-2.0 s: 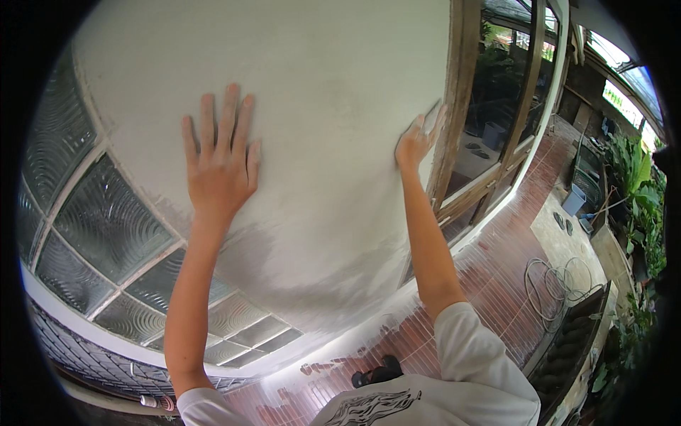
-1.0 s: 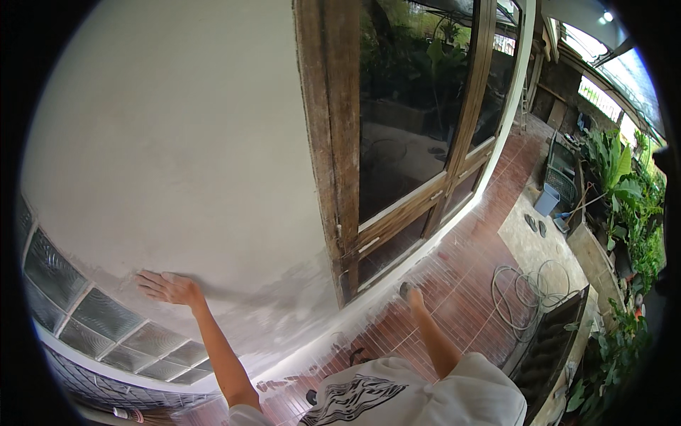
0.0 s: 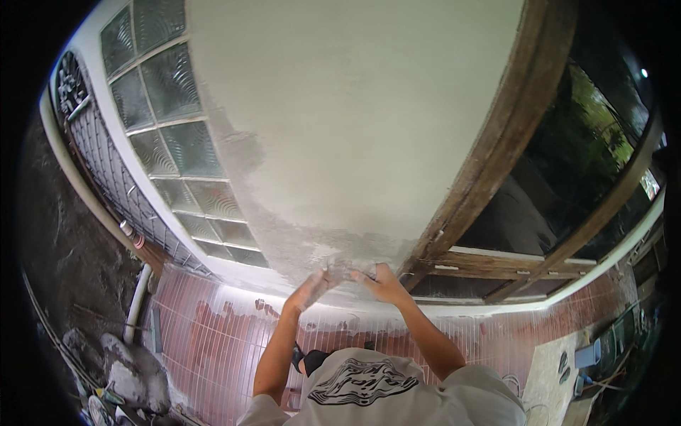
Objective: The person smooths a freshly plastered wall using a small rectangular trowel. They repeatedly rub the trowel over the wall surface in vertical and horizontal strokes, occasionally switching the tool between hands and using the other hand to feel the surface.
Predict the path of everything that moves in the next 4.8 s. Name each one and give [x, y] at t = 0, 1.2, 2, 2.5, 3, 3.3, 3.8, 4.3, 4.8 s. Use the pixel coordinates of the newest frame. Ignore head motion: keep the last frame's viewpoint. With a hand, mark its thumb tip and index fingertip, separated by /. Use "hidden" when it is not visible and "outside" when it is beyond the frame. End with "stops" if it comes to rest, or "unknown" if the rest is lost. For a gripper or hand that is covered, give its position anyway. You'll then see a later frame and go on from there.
small gray-blue rectangular trowel (sanding pad): [344, 274] [233, 148] [245, 147] [257, 165] [336, 281] [353, 325] [350, 337] [382, 333] [392, 337]
left hand: [320, 267]/[344, 267] [249, 147]/[225, 145] [254, 140]/[226, 140] [275, 175]/[256, 159] [341, 277]/[327, 286] [356, 316]/[359, 319] [360, 328]/[361, 331] [321, 157]/[327, 138] [303, 85]/[299, 58]
right hand: [352, 276]/[351, 270] [387, 283]/[388, 258] [394, 300]/[395, 286] [400, 307]/[398, 298] [370, 321]/[359, 315] [366, 337]/[343, 324] [365, 334]/[356, 322] [394, 332]/[390, 326] [393, 340]/[394, 326]

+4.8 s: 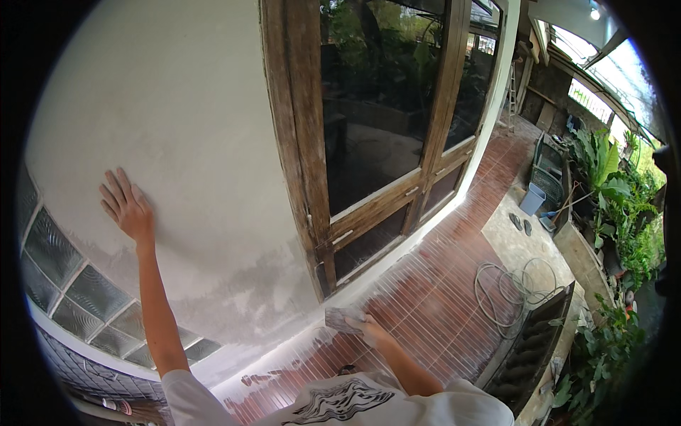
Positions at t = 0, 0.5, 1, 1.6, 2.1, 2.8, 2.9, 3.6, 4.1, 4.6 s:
small gray-blue rectangular trowel (sanding pad): [344, 321] [342, 317] [314, 320] [211, 179] [246, 109] [276, 133] [275, 145] [276, 139] [296, 235] [296, 215]
left hand: [132, 185]/[118, 166] [151, 221]/[135, 206] [167, 253]/[153, 239] [195, 278]/[193, 259] [129, 226]/[122, 202] [128, 234]/[112, 215] [129, 236]/[113, 217] [174, 273]/[157, 260] [185, 284]/[170, 270] [136, 241]/[134, 216]
right hand: [345, 321]/[338, 312] [351, 305]/[333, 306] [318, 310]/[312, 310] [201, 201]/[203, 173] [225, 133]/[243, 104] [254, 143]/[267, 117] [254, 157]/[265, 131] [257, 159]/[263, 133] [282, 233]/[301, 219] [290, 208]/[311, 200]

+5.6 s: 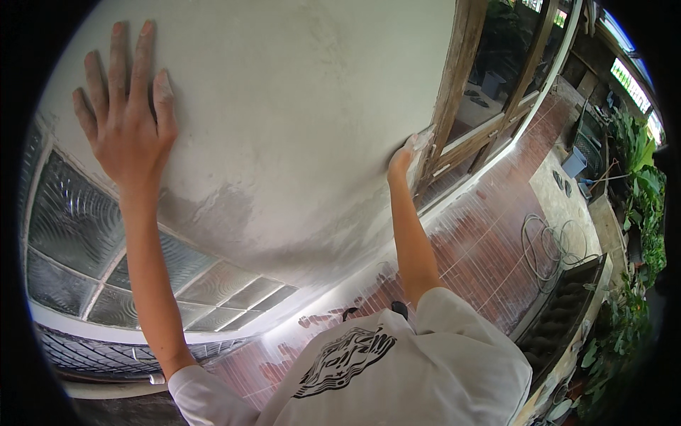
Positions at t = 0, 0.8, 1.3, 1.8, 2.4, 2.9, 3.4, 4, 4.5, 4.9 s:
small gray-blue rectangular trowel (sanding pad): [420, 141] [421, 140] [421, 109] [421, 155] [412, 170] [423, 107] [411, 165] [410, 141] [391, 149] [389, 133]
left hand: [160, 72]/[157, 25] [161, 74]/[157, 29] [160, 76]/[156, 30] [157, 79]/[152, 34] [163, 100]/[151, 55] [154, 111]/[142, 65] [218, 156]/[187, 127] [231, 175]/[204, 147] [239, 184]/[213, 158] [236, 208]/[214, 189]
right hand: [415, 139]/[428, 136] [415, 134]/[433, 131] [413, 110]/[432, 100] [420, 144]/[428, 146] [407, 164]/[402, 161] [415, 107]/[430, 96] [403, 160]/[413, 148] [391, 149]/[397, 129] [373, 157]/[377, 135] [374, 146]/[381, 122]

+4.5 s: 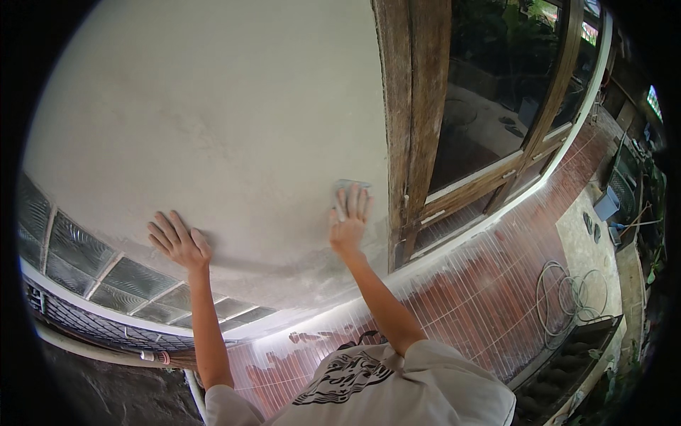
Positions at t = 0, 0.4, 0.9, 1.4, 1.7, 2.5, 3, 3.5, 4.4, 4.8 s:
small gray-blue rectangular trowel (sanding pad): [352, 199] [347, 182] [361, 183] [374, 183] [363, 160] [381, 177] [405, 218] [392, 213] [333, 224] [366, 234]
left hand: [191, 229]/[169, 208] [199, 243]/[180, 227] [217, 261]/[201, 246] [164, 226]/[148, 203] [169, 230]/[153, 205] [170, 233]/[154, 207] [169, 232]/[153, 206] [168, 232]/[152, 206] [282, 245]/[282, 214] [367, 242]/[368, 230]

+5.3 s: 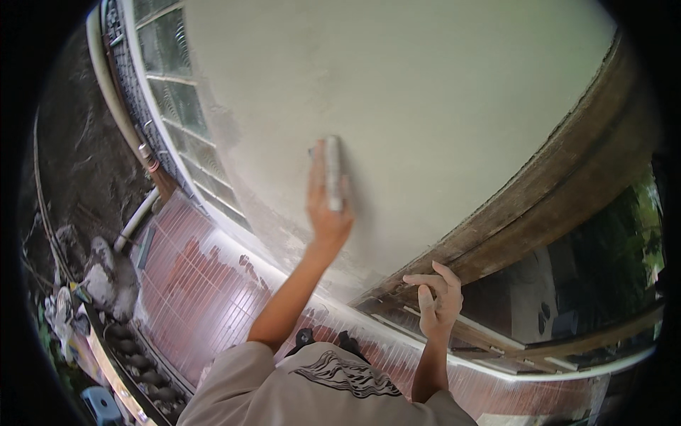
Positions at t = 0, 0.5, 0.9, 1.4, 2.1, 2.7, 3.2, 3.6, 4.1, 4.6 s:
small gray-blue rectangular trowel (sanding pad): [331, 173] [294, 152] [338, 184] [340, 191] [303, 170] [339, 174] [341, 165] [319, 149] [332, 149] [358, 176]
left hand: [340, 184]/[330, 151] [319, 163]/[292, 150] [352, 188]/[321, 169] [358, 194]/[326, 176] [323, 173]/[299, 161] [358, 171]/[318, 151] [358, 159]/[319, 133] [344, 157]/[310, 134] [349, 161]/[316, 138] [366, 174]/[334, 148]
right hand: [417, 285]/[427, 267] [439, 299]/[435, 290] [421, 310]/[411, 303] [429, 302]/[415, 299] [399, 306]/[386, 302] [397, 307]/[388, 300] [395, 306]/[389, 303] [396, 306]/[387, 304] [392, 308]/[383, 304] [422, 285]/[415, 270]

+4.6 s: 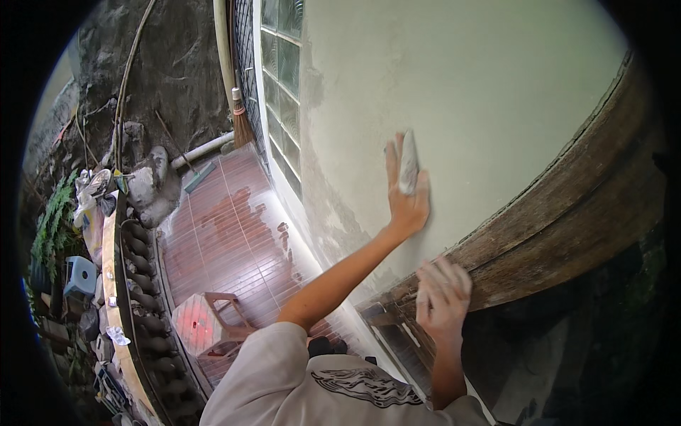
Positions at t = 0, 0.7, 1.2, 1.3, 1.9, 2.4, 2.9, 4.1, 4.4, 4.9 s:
small gray-blue rectangular trowel (sanding pad): [408, 163] [365, 126] [375, 119] [357, 102] [386, 146] [378, 119] [372, 119] [371, 147] [360, 155] [378, 133]
left hand: [415, 164]/[395, 132] [385, 134]/[367, 115] [391, 127]/[372, 110] [374, 111]/[356, 102] [403, 142]/[374, 124] [392, 121]/[366, 104] [387, 117]/[361, 101] [382, 153]/[362, 145] [374, 152]/[351, 140] [397, 132]/[363, 116]
right hand: [426, 288]/[425, 270] [494, 276]/[510, 254] [483, 269]/[482, 247] [483, 270]/[480, 247] [485, 273]/[478, 249] [483, 275]/[475, 250] [479, 276]/[471, 253] [481, 275]/[473, 253] [478, 279]/[471, 258] [476, 282]/[469, 259]

